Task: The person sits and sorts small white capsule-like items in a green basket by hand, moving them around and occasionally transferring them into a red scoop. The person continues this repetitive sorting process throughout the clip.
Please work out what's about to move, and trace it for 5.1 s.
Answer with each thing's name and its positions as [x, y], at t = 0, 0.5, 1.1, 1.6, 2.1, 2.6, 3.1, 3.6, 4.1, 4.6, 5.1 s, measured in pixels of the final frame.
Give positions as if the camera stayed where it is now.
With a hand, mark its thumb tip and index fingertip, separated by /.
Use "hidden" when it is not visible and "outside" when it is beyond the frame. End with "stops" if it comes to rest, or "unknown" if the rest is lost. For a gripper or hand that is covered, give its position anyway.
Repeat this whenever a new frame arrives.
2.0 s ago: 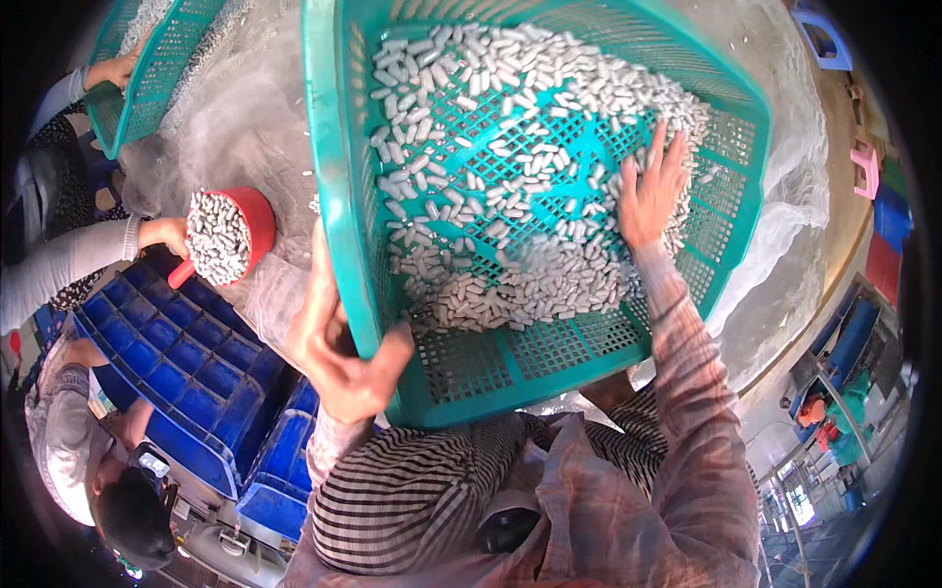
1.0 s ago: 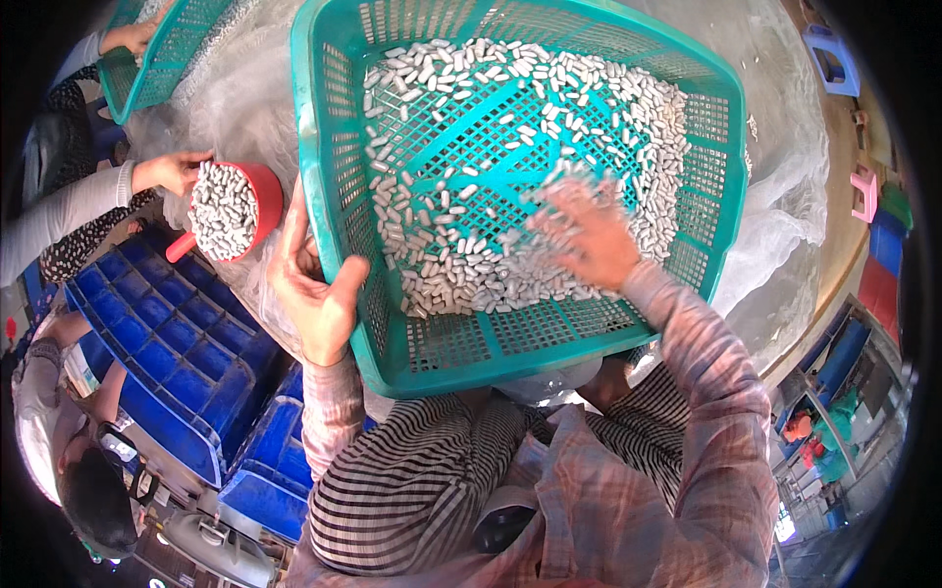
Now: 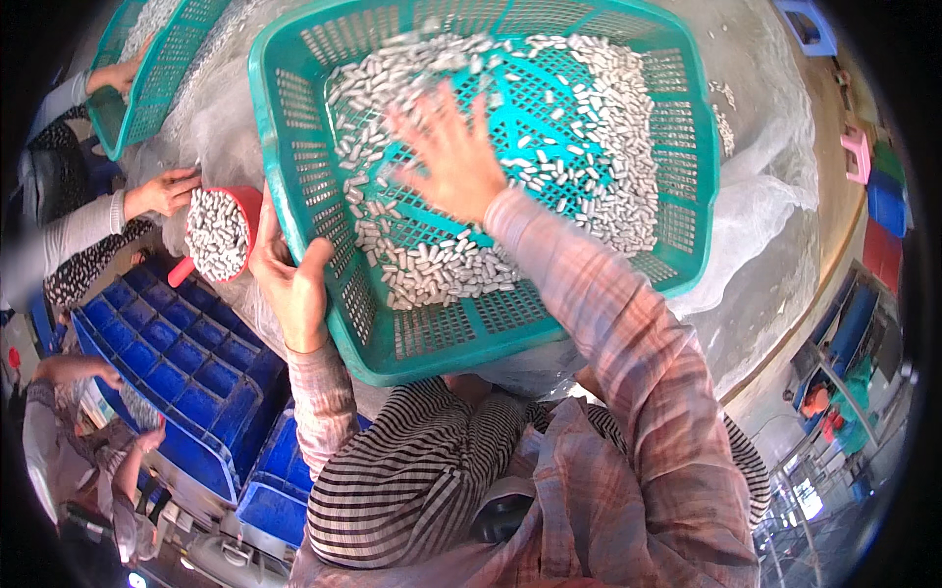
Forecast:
green plastic basket: [493, 162] [522, 153] [579, 143] [626, 125] [633, 125] [621, 131] [643, 131] [643, 130] [583, 137] [600, 141] [626, 149]
pile of small white capsules: [500, 169] [540, 174] [506, 162] [557, 149] [569, 136] [560, 153] [548, 168] [575, 149] [534, 170] [533, 189] [530, 192]
left hand: [322, 245]/[279, 179] [319, 199]/[292, 172] [444, 163]/[413, 114] [571, 278]/[614, 247] [663, 241]/[694, 201] [511, 49]/[490, 42] [559, 256]/[588, 235] [646, 264]/[682, 227] [635, 99]/[635, 72] [516, 161]/[522, 114] [529, 253]/[564, 225]
right hand: [402, 172]/[400, 114] [694, 213]/[699, 175] [737, 208]/[746, 168] [777, 191]/[779, 153] [775, 191]/[777, 155] [772, 205]/[776, 169] [773, 204]/[778, 167] [783, 227]/[790, 186] [757, 198]/[762, 168] [763, 196]/[766, 166] [771, 194]/[771, 161]

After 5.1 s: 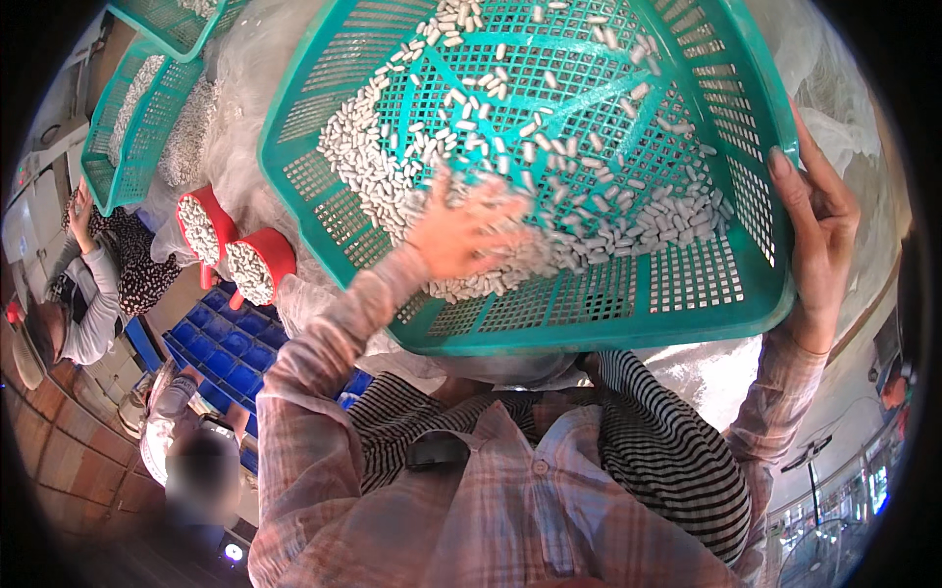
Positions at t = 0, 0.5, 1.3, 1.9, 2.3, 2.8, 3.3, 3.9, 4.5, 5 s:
green plastic basket: [523, 144] [507, 143] [516, 132] [480, 143] [440, 166] [362, 204] [359, 200] [328, 237] [349, 219] [339, 227]
pile of small white capsules: [493, 191] [462, 177] [486, 159] [447, 179] [415, 197] [424, 209] [450, 202] [459, 204] [458, 191] [418, 189]
left hand: [505, 253]/[535, 221] [609, 252]/[643, 203] [623, 234]/[654, 200] [340, 238]/[268, 203] [317, 277]/[265, 229] [292, 286]/[249, 255] [302, 278]/[258, 245] [256, 310]/[221, 279] [277, 296]/[246, 266] [270, 295]/[239, 267]
right hand: [773, 159]/[773, 101] [769, 160]/[772, 105] [750, 142]/[750, 97] [735, 114]/[744, 71] [746, 107]/[749, 63] [357, 152]/[340, 97] [454, 146]/[423, 110] [536, 171]/[512, 122] [485, 281]/[440, 263] [363, 231]/[328, 191]

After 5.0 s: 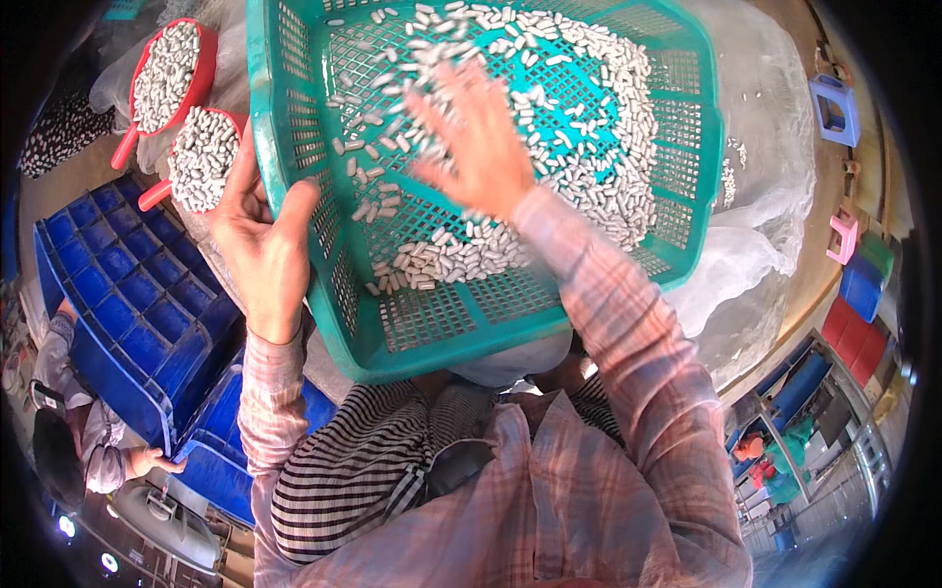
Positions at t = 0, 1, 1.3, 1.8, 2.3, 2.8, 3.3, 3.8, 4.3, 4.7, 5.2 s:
green plastic basket: [493, 150] [504, 153] [532, 147] [548, 143] [631, 169] [669, 176] [650, 164] [658, 168] [683, 186] [645, 165] [639, 164]
pile of small white capsules: [530, 162] [543, 201] [557, 182] [568, 169] [583, 168] [584, 170] [592, 166] [597, 160] [600, 180] [590, 165] [581, 162]
left hand: [309, 182]/[267, 119] [329, 169]/[295, 111] [330, 140]/[311, 87] [441, 158]/[426, 98] [582, 167]/[581, 108] [526, 214]/[563, 185] [644, 274]/[679, 243] [695, 183]/[710, 138] [532, 106]/[529, 70] [699, 223]/[719, 202] [639, 134]/[648, 89]
right hand: [423, 168]/[419, 104] [530, 246]/[502, 209] [550, 154]/[532, 112] [677, 238]/[688, 216] [738, 246]/[747, 218] [759, 251]/[772, 219] [762, 250]/[776, 221] [765, 248]/[780, 218] [776, 269]/[792, 236] [769, 250]/[784, 223] [772, 243]/[780, 215]

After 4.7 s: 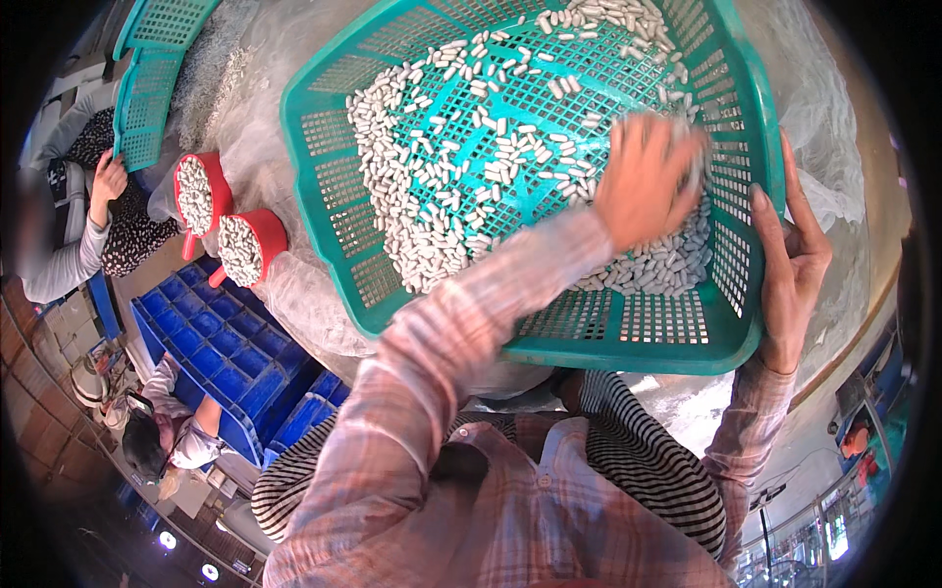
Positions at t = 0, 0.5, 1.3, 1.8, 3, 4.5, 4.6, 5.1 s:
green plastic basket: [530, 153] [527, 154] [516, 144] [519, 156] [518, 149] [513, 158] [510, 160] [449, 155]
pile of small white capsules: [515, 169] [510, 168] [476, 168] [473, 185] [467, 176] [474, 188] [475, 193] [519, 163]
left hand: [681, 187]/[695, 150] [568, 109]/[549, 57] [613, 134]/[607, 85] [408, 134]/[376, 110] [683, 243]/[700, 182] [345, 224]/[313, 168] [345, 231]/[306, 163] [285, 232]/[266, 200]
right hand: [756, 195]/[775, 143] [759, 182]/[767, 133] [763, 162]/[758, 131] [757, 185]/[755, 148] [754, 168]/[752, 132] [766, 185]/[772, 156] [773, 189]/[778, 160] [717, 163]/[720, 148]

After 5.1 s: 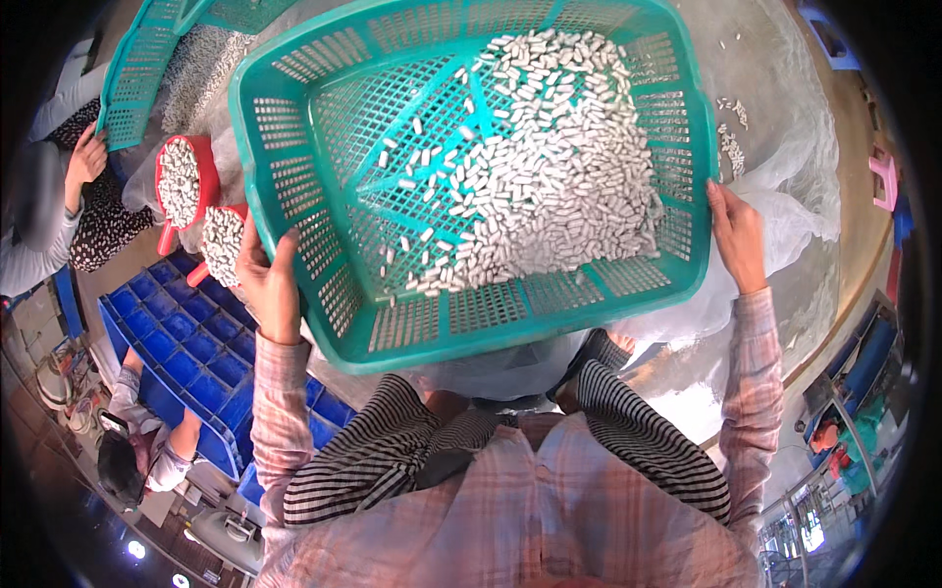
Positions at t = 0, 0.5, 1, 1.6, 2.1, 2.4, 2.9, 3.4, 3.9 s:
green plastic basket: [483, 165] [464, 172] [431, 197] [422, 195] [461, 177] [469, 182] [487, 181] [508, 183] [547, 177]
pile of small white capsules: [552, 179] [537, 176] [512, 197] [486, 187] [503, 174] [486, 190] [512, 194] [506, 188] [527, 197]
left hand: [291, 232]/[269, 196] [300, 226]/[281, 193] [311, 257]/[254, 211] [313, 254]/[259, 209] [326, 234]/[286, 191] [330, 237]/[282, 200] [331, 247]/[304, 208] [622, 159]/[606, 96] [472, 144]/[454, 98]
right hand: [716, 189]/[718, 175] [506, 125]/[534, 73] [548, 199]/[543, 152] [507, 261]/[471, 231] [400, 262]/[381, 225] [651, 204]/[626, 171] [712, 227]/[727, 183] [719, 229]/[732, 189] [736, 232]/[748, 193]

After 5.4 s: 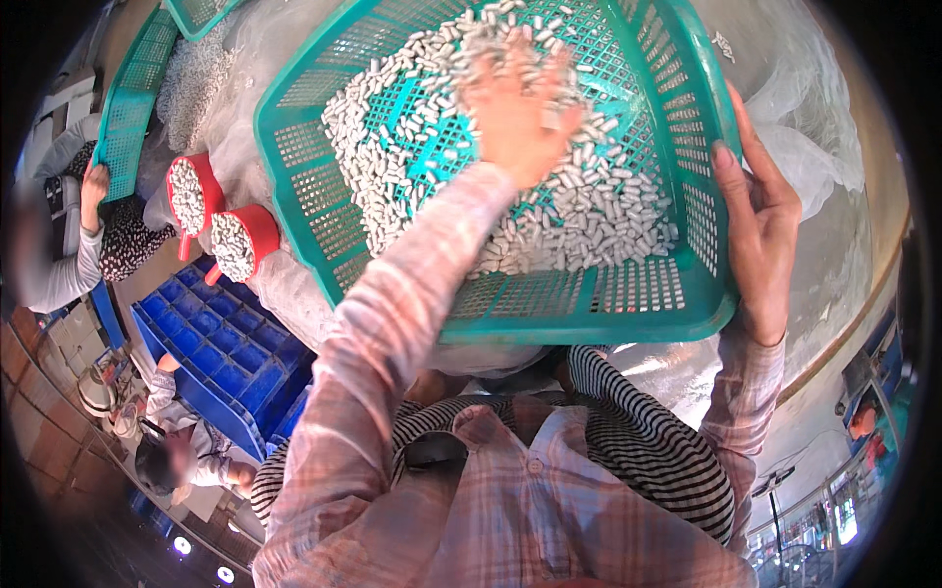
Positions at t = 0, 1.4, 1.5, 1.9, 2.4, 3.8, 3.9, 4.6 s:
green plastic basket: [500, 141] [499, 150] [494, 151] [506, 145] [501, 144] [491, 146] [491, 150] [474, 155]
left hand: [581, 115]/[560, 51] [497, 40]/[482, 29] [579, 55]/[569, 37] [478, 226]/[487, 200] [555, 259]/[584, 222] [499, 253]/[526, 191] [368, 228]/[352, 169] [371, 193]/[354, 133]
right hand: [717, 147]/[725, 94] [730, 178]/[734, 139] [729, 177]/[735, 139] [732, 189]/[740, 151] [733, 176]/[737, 141] [701, 177]/[707, 146] [693, 177]/[704, 145] [692, 170]/[678, 157]

